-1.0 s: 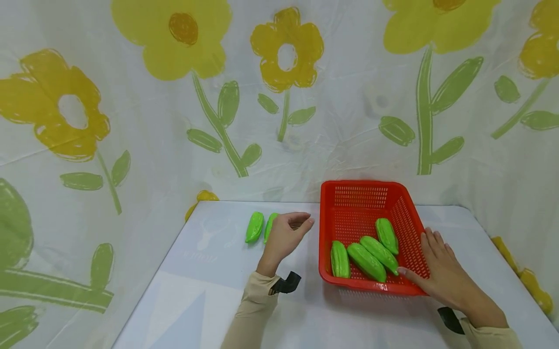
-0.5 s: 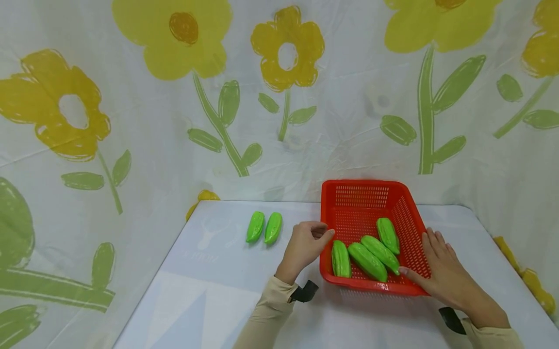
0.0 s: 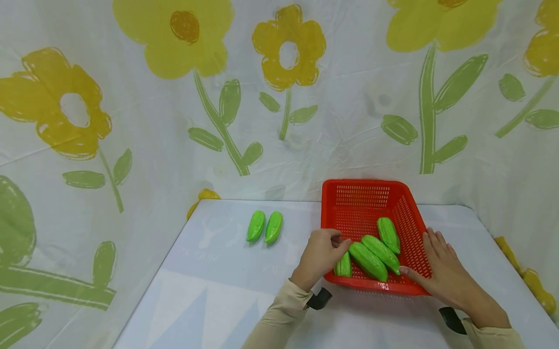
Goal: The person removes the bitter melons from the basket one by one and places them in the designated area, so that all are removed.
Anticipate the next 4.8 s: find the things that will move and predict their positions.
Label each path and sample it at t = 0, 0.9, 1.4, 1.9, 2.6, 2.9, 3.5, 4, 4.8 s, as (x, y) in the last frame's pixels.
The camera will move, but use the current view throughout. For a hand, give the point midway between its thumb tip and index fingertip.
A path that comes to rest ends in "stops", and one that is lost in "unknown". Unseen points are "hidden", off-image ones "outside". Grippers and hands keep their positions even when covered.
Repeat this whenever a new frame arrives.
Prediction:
green bitter melon: (343, 265) hidden hidden hidden (357, 251) (355, 248) (355, 248) (355, 244) (341, 233)
left hand: (347, 242) (351, 261) (349, 260) (350, 262) (350, 260) (350, 255) (353, 248) (352, 241) (335, 230)

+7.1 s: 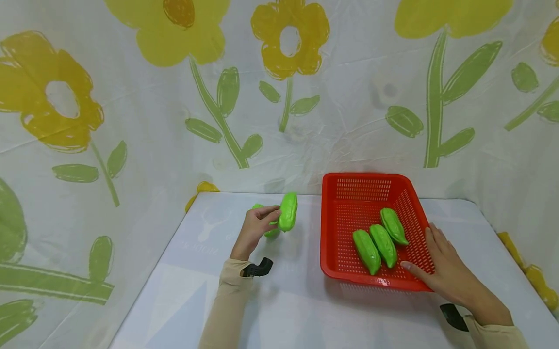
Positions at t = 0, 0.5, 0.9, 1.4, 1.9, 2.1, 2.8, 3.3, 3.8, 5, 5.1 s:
green bitter melon: (288, 211) (272, 209) (258, 207) (246, 208) (242, 211) (241, 212) (240, 216) (240, 218) (241, 219) (245, 220) (245, 220)
left hand: (279, 210) (262, 208) (247, 205) (236, 207) (231, 210) (231, 211) (230, 215) (229, 217) (231, 217) (235, 218) (236, 218)

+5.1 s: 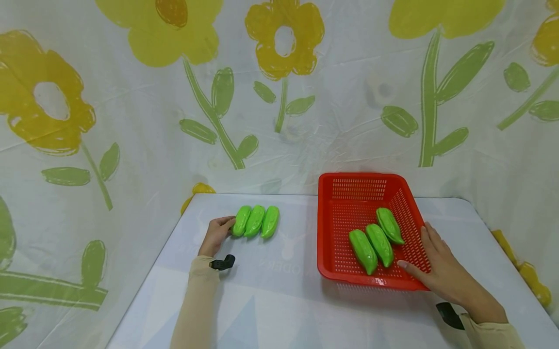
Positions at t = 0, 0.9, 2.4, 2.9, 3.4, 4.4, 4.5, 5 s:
left hand: (232, 219) (223, 206) (282, 214) (306, 220) (325, 223) (359, 238) (360, 241) (365, 253)

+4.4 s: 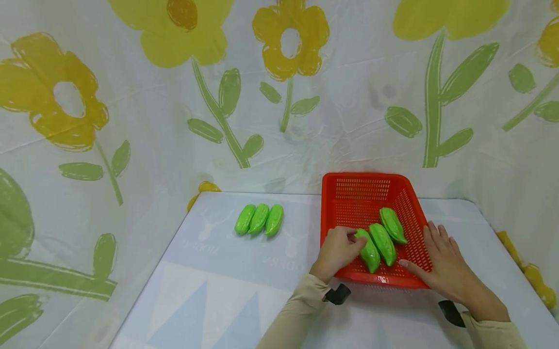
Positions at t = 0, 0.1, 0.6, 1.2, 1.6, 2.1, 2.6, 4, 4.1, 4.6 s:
green bitter melon: (369, 250) (369, 250) (368, 249) (368, 249) (369, 250) (369, 250) (369, 242) (374, 232) (373, 231) (364, 225)
left hand: (361, 236) (362, 240) (368, 252) (370, 253) (371, 259) (370, 256) (369, 245) (370, 232) (370, 230) (360, 224)

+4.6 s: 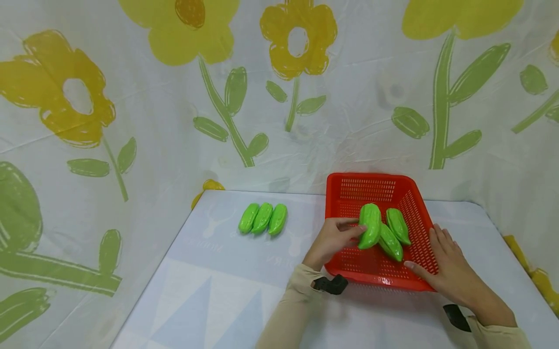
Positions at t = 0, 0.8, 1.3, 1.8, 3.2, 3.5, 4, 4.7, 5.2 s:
green bitter melon: (369, 226) (351, 218) (340, 215) (329, 213) (304, 211) (301, 211) (296, 211) (295, 215) (294, 218)
left hand: (365, 225) (345, 217) (334, 215) (322, 213) (298, 211) (295, 210) (291, 211) (289, 214) (289, 217)

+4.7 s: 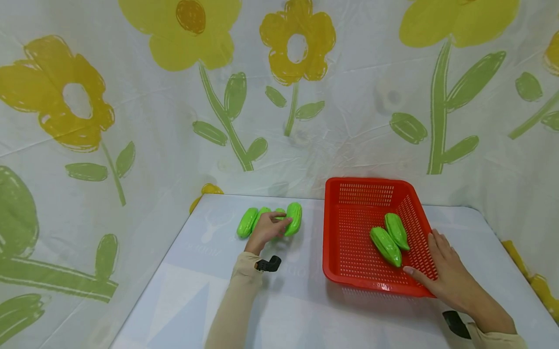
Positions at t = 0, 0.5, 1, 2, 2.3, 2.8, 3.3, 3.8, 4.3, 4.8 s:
left hand: (288, 218) (288, 221) (288, 222) (290, 231) (291, 231) (291, 234) (289, 231) (286, 218) (293, 206) (313, 195)

